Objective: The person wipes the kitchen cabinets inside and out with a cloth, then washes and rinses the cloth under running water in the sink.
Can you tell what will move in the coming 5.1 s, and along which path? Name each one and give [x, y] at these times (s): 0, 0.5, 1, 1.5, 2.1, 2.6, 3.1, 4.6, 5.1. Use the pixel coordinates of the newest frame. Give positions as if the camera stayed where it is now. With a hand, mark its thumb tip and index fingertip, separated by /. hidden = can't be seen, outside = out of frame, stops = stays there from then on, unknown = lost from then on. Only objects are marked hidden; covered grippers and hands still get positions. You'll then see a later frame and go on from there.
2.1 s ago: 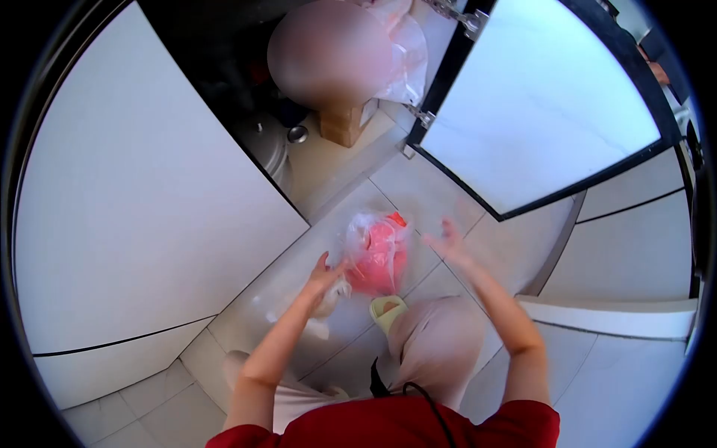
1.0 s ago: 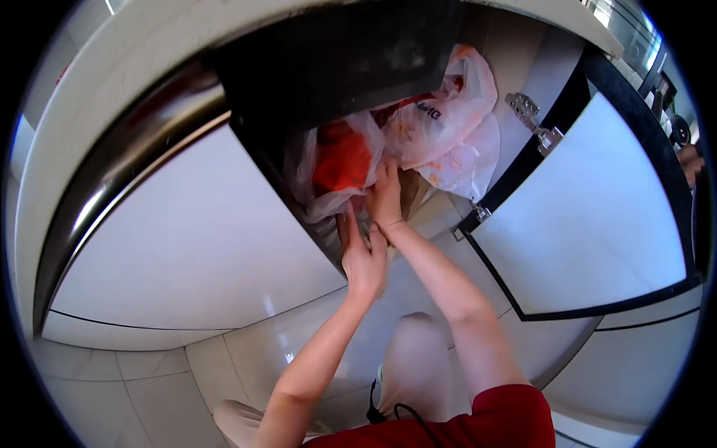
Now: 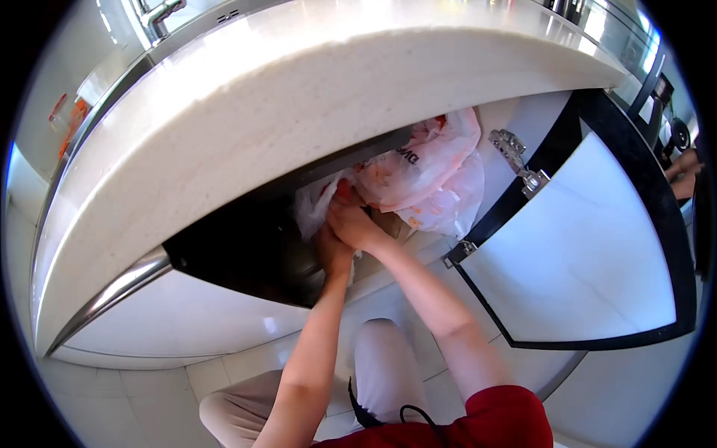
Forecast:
white cloth: [354, 262] [370, 262] [410, 254] [444, 254] [450, 276] [470, 250] [460, 236] [497, 286] [166, 314]
plastic bag with red contents: [325, 202] [333, 209] [354, 204] stops
left hand: [345, 222]/[334, 208] [349, 243]/[341, 231] [407, 254]/[404, 243] [388, 204]/[398, 199] [415, 227]/[419, 223] [403, 217]/[408, 213] [401, 220]/[395, 206] [446, 276]/[442, 259] [113, 322]/[105, 337]
right hand: [329, 220]/[322, 209] [377, 231]/[373, 211] [432, 240]/[426, 230] [512, 203]/[503, 202] [505, 248]/[477, 241] [533, 227]/[516, 223] [516, 255]/[502, 227] [571, 252]/[574, 240] [231, 256]/[225, 211]

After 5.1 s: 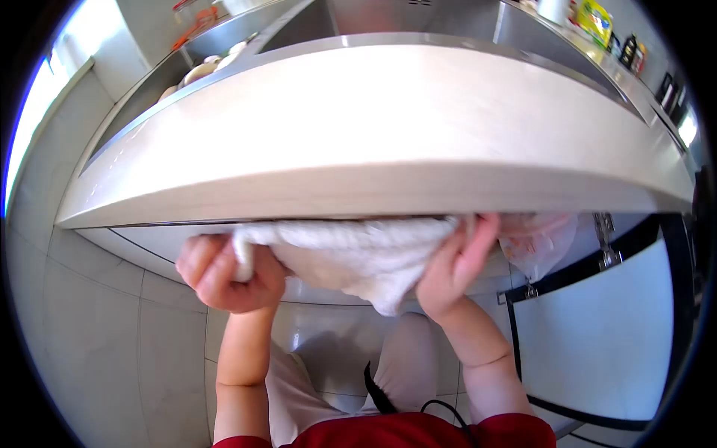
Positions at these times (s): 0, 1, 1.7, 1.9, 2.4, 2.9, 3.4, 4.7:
white cloth: [358, 255] [387, 264] [399, 298] [407, 295] [407, 280] [407, 285] [378, 350] [387, 366]
white cabinet door with black frame: [294, 280] [294, 280] [294, 280] [294, 280] [329, 289] [301, 303] [327, 361] [211, 380]
left hand: [241, 237]/[229, 252] [346, 251]/[374, 256] [435, 323]/[449, 308] [468, 274]/[471, 237] [439, 238]/[453, 206] [447, 254]/[446, 251] [446, 372]/[430, 378] outside
right hand: [448, 226]/[470, 189] [392, 275]/[423, 237] [388, 306]/[401, 284] [402, 288]/[426, 243] [385, 268]/[405, 224] [414, 254]/[398, 234] [391, 335]/[389, 324] [376, 354]/[372, 350]

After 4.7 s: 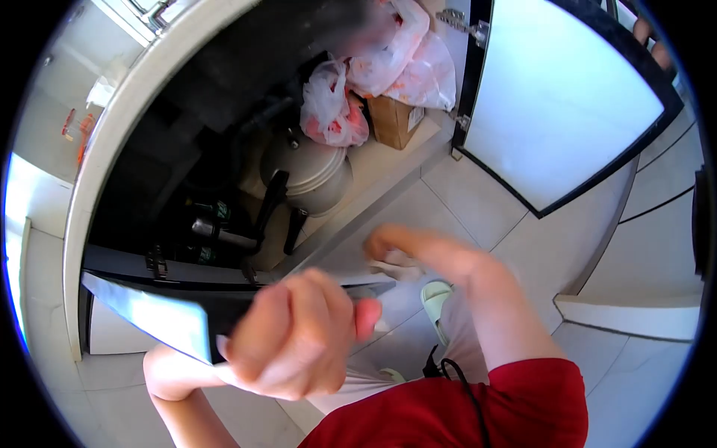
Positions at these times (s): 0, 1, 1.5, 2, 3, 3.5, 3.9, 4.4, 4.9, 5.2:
white cloth: [395, 267] [267, 416] [123, 335] [154, 400] [90, 290] [84, 312] outside hidden [276, 439] [300, 419]
white cabinet door with black frame: [196, 314] [206, 377] [182, 407] [186, 402] [186, 395] [189, 408] [177, 405] [184, 396] [196, 409] [193, 407]
left hand: [345, 305]/[300, 292] outside outside outside outside unknown
right hand: [377, 261]/[373, 262] [291, 415]/[261, 422] [142, 346]/[123, 336] [175, 408]/[162, 418] [95, 297]/[92, 283] [96, 327]/[79, 311] outside unknown

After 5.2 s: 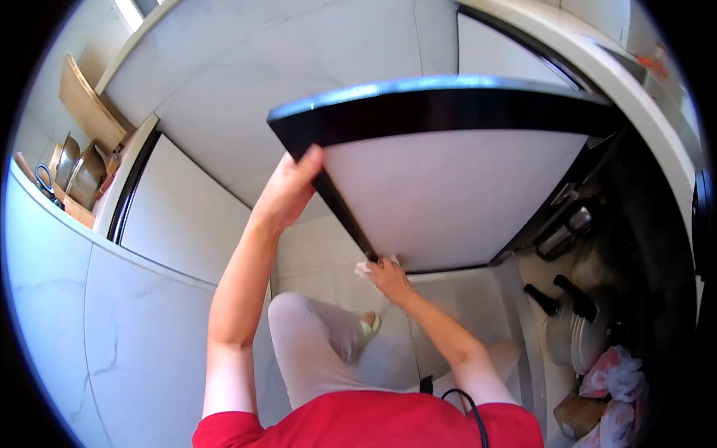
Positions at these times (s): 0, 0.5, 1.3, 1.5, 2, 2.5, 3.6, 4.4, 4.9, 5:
white cloth: [372, 265] [374, 98] [577, 97] [545, 84] [592, 135] [546, 202] [472, 270] [390, 276] [370, 235] [366, 229]
white cabinet door with black frame: [437, 185] [478, 186] [447, 197] [440, 201] [447, 193] [456, 188] [431, 170] [436, 181] [446, 174] [448, 175]
left hand: [314, 147]/[329, 133] [334, 158]/[330, 128] [338, 166]/[336, 144] [337, 162]/[334, 137] [339, 170]/[332, 138] [320, 165]/[307, 139] [282, 150]/[280, 131] [306, 154]/[300, 138] [324, 150]/[314, 129] [328, 144]/[320, 128]
right hand: [373, 274]/[369, 265] [369, 148]/[368, 135] [589, 89]/[594, 94] [551, 87]/[553, 83] [607, 91]/[616, 97] [526, 209]/[540, 196] [482, 268]/[477, 271] [389, 276]/[389, 284] [371, 234]/[370, 238] [365, 228]/[364, 232]

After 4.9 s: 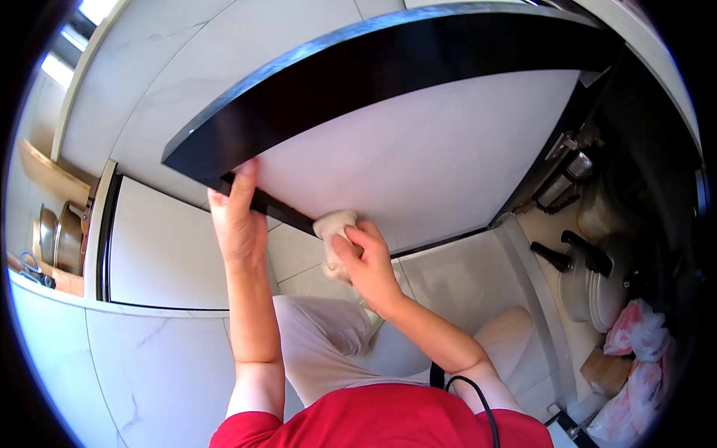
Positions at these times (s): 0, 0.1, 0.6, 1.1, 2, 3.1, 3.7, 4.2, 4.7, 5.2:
white cloth: [335, 237] [325, 234] [245, 199] [392, 242] [530, 226] [539, 210] [530, 228] [495, 246] [521, 216] [600, 141]
white cabinet door with black frame: [403, 151] [405, 153] [419, 161] [418, 149] [415, 140] [415, 147] [419, 147] [414, 144] [414, 148] [430, 146]
left hand: [243, 164]/[233, 141] [244, 157]/[236, 139] [179, 211]/[219, 180] [179, 168]/[213, 134] [176, 184]/[199, 143] [177, 192]/[196, 154] [186, 187]/[204, 145] [184, 185]/[201, 146] [185, 192]/[201, 151] [185, 192]/[208, 155]
right hand: [336, 236]/[337, 240] [323, 235]/[325, 238] [243, 238]/[234, 216] [396, 262]/[390, 255] [533, 237]/[538, 220] [535, 217]/[542, 209] [538, 223]/[539, 210] [520, 240]/[514, 239] [507, 222]/[514, 218] [598, 158]/[606, 132]

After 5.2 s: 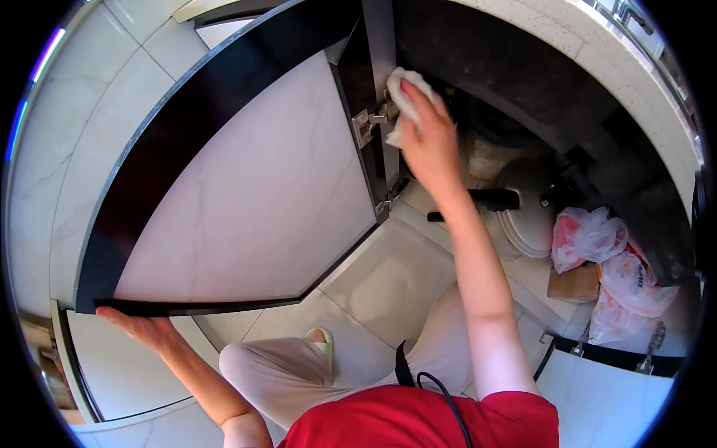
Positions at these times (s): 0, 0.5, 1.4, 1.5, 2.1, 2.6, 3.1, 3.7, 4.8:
white cloth: [403, 99] [406, 99] [463, 37] [478, 48] [457, 48] [506, 82] [575, 130] [484, 214] [397, 34]
white cabinet door with black frame: [258, 190] [258, 196] [252, 195] [252, 196] [247, 195] [251, 189] [254, 193] [240, 200] [240, 200]
left hand: [96, 314]/[103, 279] [98, 315]/[106, 280] [100, 310]/[110, 277] [103, 313]/[111, 278] [105, 314]/[114, 281] [104, 311]/[116, 278] [103, 313]/[111, 284] [355, 273]/[384, 263] [519, 47]/[474, 12]
right hand: [409, 116]/[407, 84] [416, 127]/[406, 97] [475, 54]/[461, 23] [491, 76]/[483, 53] [426, 66]/[413, 41] [497, 114]/[482, 85] [613, 141]/[604, 108] [514, 206]/[502, 165] unknown

